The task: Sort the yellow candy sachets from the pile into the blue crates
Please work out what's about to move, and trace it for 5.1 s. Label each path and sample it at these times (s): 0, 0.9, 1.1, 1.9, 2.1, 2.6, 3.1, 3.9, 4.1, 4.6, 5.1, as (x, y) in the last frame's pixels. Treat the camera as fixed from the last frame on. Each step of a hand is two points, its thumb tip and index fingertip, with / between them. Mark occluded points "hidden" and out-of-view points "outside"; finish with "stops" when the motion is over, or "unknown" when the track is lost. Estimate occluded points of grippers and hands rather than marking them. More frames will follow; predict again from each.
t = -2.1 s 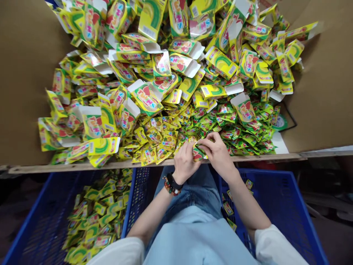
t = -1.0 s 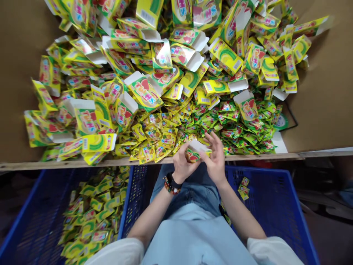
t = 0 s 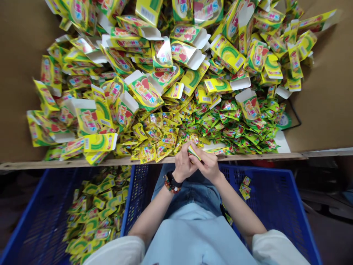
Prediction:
yellow-green candy box: (216, 149) (216, 149) (216, 149) (216, 149) hidden hidden hidden hidden hidden (219, 152) (200, 150)
bunch of yellow and green candy sachets: hidden hidden hidden (197, 138) (198, 143) (201, 149) (203, 153) (205, 156) (223, 151) (228, 161) hidden
left hand: (196, 158)/(192, 144) (192, 147)/(197, 140) (191, 142)/(196, 142) (188, 139)/(187, 132) (189, 141)/(186, 137) (198, 153)/(194, 145) (199, 155)/(197, 153) (201, 157)/(199, 155) (207, 154)/(205, 144) (208, 152)/(216, 148) (198, 149)/(193, 136)
right hand: (192, 158)/(187, 145) (231, 152)/(225, 150) (215, 130)/(209, 130) (208, 136)/(211, 137) (206, 143)/(208, 146) (201, 153)/(201, 147) (201, 157)/(203, 150) (202, 158)/(201, 153) (226, 151)/(227, 146) (231, 164)/(229, 161) (208, 163)/(199, 161)

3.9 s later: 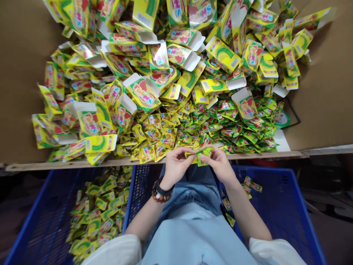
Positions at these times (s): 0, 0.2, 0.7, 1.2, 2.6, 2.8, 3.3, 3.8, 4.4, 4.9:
yellow-green candy box: hidden hidden (216, 151) (197, 149) (199, 153) (198, 154) (198, 155) (199, 159) (202, 159) (203, 158)
bunch of yellow and green candy sachets: (202, 155) (220, 150) (226, 160) hidden hidden hidden hidden hidden hidden hidden
left hand: (198, 156)/(196, 154) (205, 153)/(203, 143) (206, 151)/(213, 148) (195, 148)/(190, 136) (203, 159)/(199, 141) (204, 159)/(197, 142) (205, 161)/(198, 144) (205, 164)/(203, 151) (209, 164)/(207, 150) (212, 166)/(208, 146)
right hand: (199, 157)/(198, 152) (223, 150)/(224, 145) (228, 163)/(226, 159) (206, 162)/(197, 160) (205, 151)/(197, 147) (204, 154)/(200, 144) (199, 155)/(196, 145) (200, 165)/(194, 155) (201, 159)/(198, 152) (210, 161)/(205, 151)

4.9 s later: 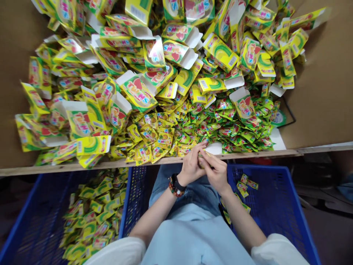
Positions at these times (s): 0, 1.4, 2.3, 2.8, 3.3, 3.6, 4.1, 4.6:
yellow-green candy box: (138, 92) (138, 92) (165, 111) (195, 149) (191, 151) (191, 149) (192, 152) (191, 152)
bunch of yellow and green candy sachets: hidden (204, 143) (215, 142) (205, 144) hidden hidden hidden hidden
left hand: (211, 167)/(207, 147) (176, 128)/(167, 118) (177, 120)/(158, 93) (196, 152)/(193, 140) (195, 151)/(191, 140) (191, 151)/(189, 139) (198, 157)/(190, 149) (197, 157)/(188, 143)
right hand: (208, 163)/(204, 152) (199, 145)/(198, 140) (213, 145)/(215, 139) (205, 144)/(200, 144) (195, 146)/(190, 141) (191, 153)/(182, 146) (198, 149)/(202, 131) (191, 152)/(187, 144)

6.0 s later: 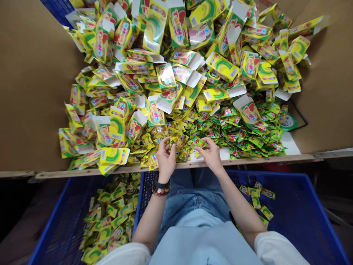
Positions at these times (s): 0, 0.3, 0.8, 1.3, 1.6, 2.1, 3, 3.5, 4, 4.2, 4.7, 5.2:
yellow-green candy box: (114, 156) (114, 156) (114, 155) (162, 154) (187, 154) (202, 157) (198, 154) (197, 157) hidden hidden hidden hidden
bunch of yellow and green candy sachets: (196, 144) (191, 150) (212, 148) (210, 148) (214, 149) (204, 149) hidden hidden hidden hidden hidden hidden
bunch of yellow and green candy sachets: hidden hidden hidden hidden hidden hidden hidden hidden hidden hidden (201, 146) (207, 149)
left hand: (177, 144)/(172, 140) (194, 153)/(191, 147) (125, 165)/(115, 148) unknown
right hand: (194, 147)/(196, 145) (191, 156)/(194, 148) (215, 147)/(216, 144) (213, 149)/(214, 145) (217, 149)/(218, 145) (207, 148)/(198, 144) (198, 155)/(193, 145) (196, 159)/(190, 147) (238, 162)/(236, 157) (212, 142)/(210, 135) (208, 140)/(208, 142) (210, 150)/(211, 146)

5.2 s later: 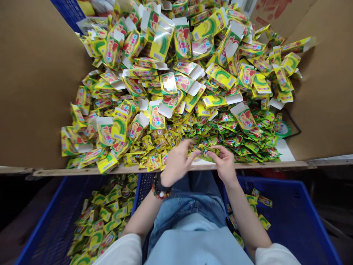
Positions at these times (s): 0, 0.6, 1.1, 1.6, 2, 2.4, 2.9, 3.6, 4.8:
yellow-green candy box: (157, 116) (153, 103) (149, 114) (201, 159) (198, 156) (200, 158) (198, 160) (206, 161) (196, 204)
bunch of yellow and green candy sachets: (205, 152) (201, 158) (198, 155) (203, 151) hidden hidden hidden hidden hidden
left hand: (194, 147)/(189, 139) (162, 113)/(146, 95) (162, 122)/(142, 105) (201, 161)/(199, 148) (200, 159)/(192, 146) (206, 163)/(195, 148) (206, 164)/(197, 153) (200, 168)/(201, 157) (189, 183)/(194, 182)
right hand: (208, 153)/(209, 149) (206, 157)/(207, 153) (204, 154)/(205, 150) (205, 150)/(200, 151) (197, 155)/(191, 157) (200, 156)/(201, 142) (197, 164)/(194, 155) (212, 158)/(210, 150) (195, 201)/(193, 196)

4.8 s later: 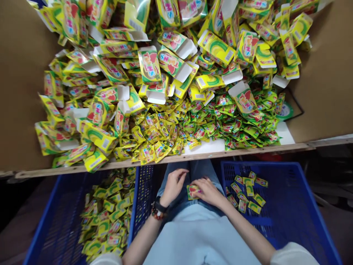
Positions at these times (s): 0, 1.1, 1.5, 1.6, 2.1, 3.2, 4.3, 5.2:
yellow-green candy box: (149, 65) (149, 65) (149, 65) (149, 65) (149, 65) (197, 137) (198, 150) (220, 162)
bunch of yellow and green candy sachets: hidden (198, 129) (192, 135) (191, 135) (191, 136) (211, 129) hidden hidden
left hand: (185, 173)/(190, 172) (175, 134)/(173, 128) (192, 137)/(190, 139) (191, 138)/(188, 138) (192, 139)/(191, 141) (197, 144)/(194, 127) (204, 156)/(197, 144) (194, 159)/(185, 144)
right hand: (193, 190)/(191, 184) (197, 129)/(204, 134) (192, 139)/(196, 133) (193, 138)/(198, 137) (193, 140)/(198, 133) (215, 127)/(211, 123) (200, 147)/(200, 131) (221, 159)/(216, 151)

